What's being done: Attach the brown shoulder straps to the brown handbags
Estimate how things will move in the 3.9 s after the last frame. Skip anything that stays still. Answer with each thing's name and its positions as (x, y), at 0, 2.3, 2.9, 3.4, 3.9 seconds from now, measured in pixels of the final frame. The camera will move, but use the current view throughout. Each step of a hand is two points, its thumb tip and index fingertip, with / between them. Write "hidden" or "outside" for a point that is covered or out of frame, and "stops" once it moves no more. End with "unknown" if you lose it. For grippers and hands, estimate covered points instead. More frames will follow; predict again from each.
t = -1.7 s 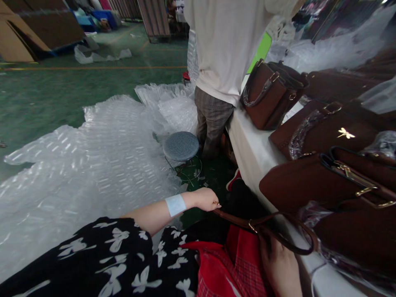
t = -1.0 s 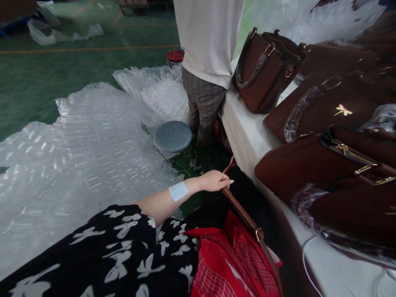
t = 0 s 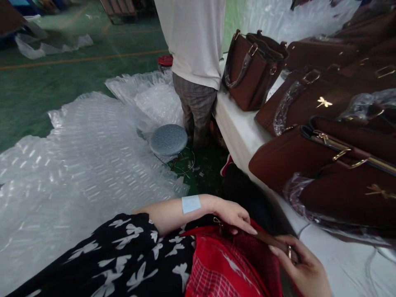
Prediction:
brown shoulder strap: (263, 238) (363, 261) (395, 160) outside outside
left hand: (255, 237)/(246, 237) (315, 249)/(271, 231) (350, 131)/(316, 136) outside/(388, 160) outside/(380, 156)
right hand: (271, 247)/(273, 243) outside outside outside outside

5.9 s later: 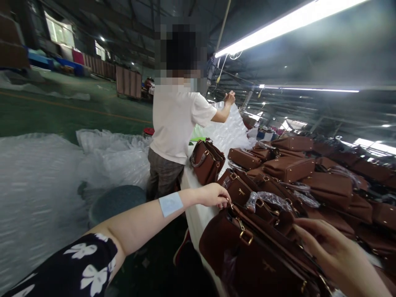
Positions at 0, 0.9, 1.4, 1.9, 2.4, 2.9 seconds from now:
brown shoulder strap: (263, 235) hidden hidden hidden hidden (250, 224)
brown handbag with gold dragonfly: (251, 260) (231, 244) (230, 246) (230, 246) (234, 251) (252, 264)
left hand: (226, 203)/(230, 206) (223, 205)/(223, 206) (224, 211)/(220, 216) (223, 211)/(223, 210) (222, 209)/(221, 210) (220, 207)/(220, 207)
right hand: (286, 224)/(283, 219) (225, 205)/(225, 210) (227, 205)/(225, 203) (227, 205)/(223, 204) (227, 207)/(223, 210) (262, 228)/(257, 216)

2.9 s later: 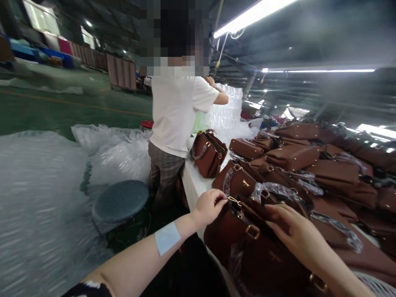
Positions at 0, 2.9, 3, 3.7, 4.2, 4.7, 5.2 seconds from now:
brown shoulder strap: (257, 216) (253, 222) (268, 226) (272, 223) (273, 230) (268, 228) (268, 226)
brown handbag with gold dragonfly: (260, 256) (260, 262) (259, 258) (261, 257) (256, 255) (260, 264) (255, 253)
left hand: (224, 199)/(225, 200) (239, 234)/(240, 239) (237, 213)/(237, 215) (238, 207)/(238, 207) (242, 209)/(238, 211) (239, 211)/(237, 213) (232, 188)/(232, 193)

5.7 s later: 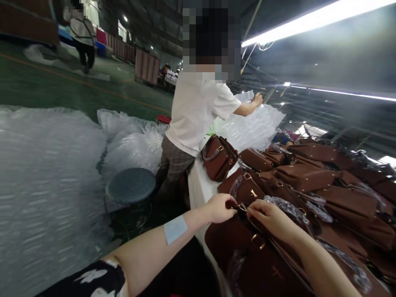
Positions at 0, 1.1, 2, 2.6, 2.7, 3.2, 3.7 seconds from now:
brown shoulder strap: (269, 233) (268, 235) (258, 224) (259, 230) (259, 229) hidden hidden
left hand: (237, 212)/(237, 207) (239, 203)/(236, 208) (252, 213)/(251, 215) (252, 213)/(252, 219) (253, 211)/(251, 217) (252, 211)/(249, 218) (252, 211)/(249, 220)
right hand: (250, 209)/(249, 218) (253, 215)/(249, 215) (252, 217)/(248, 217) stops

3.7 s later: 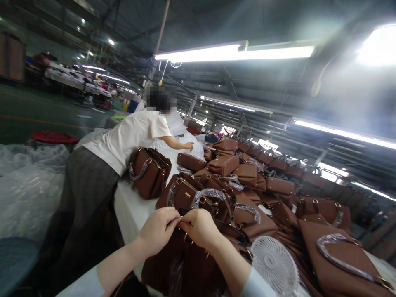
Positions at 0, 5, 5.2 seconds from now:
brown handbag with gold dragonfly: (189, 266) (208, 282) (211, 267)
left hand: (178, 218)/(178, 228) (240, 260)/(240, 275) (259, 235)/(256, 243)
right hand: (180, 224)/(177, 228) (251, 273)/(246, 263) (256, 248)/(250, 247)

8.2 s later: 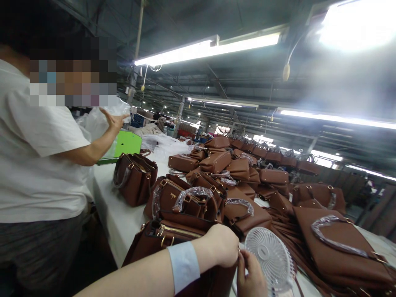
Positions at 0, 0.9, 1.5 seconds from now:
brown handbag with gold dragonfly: (176, 252) (182, 285) (182, 286)

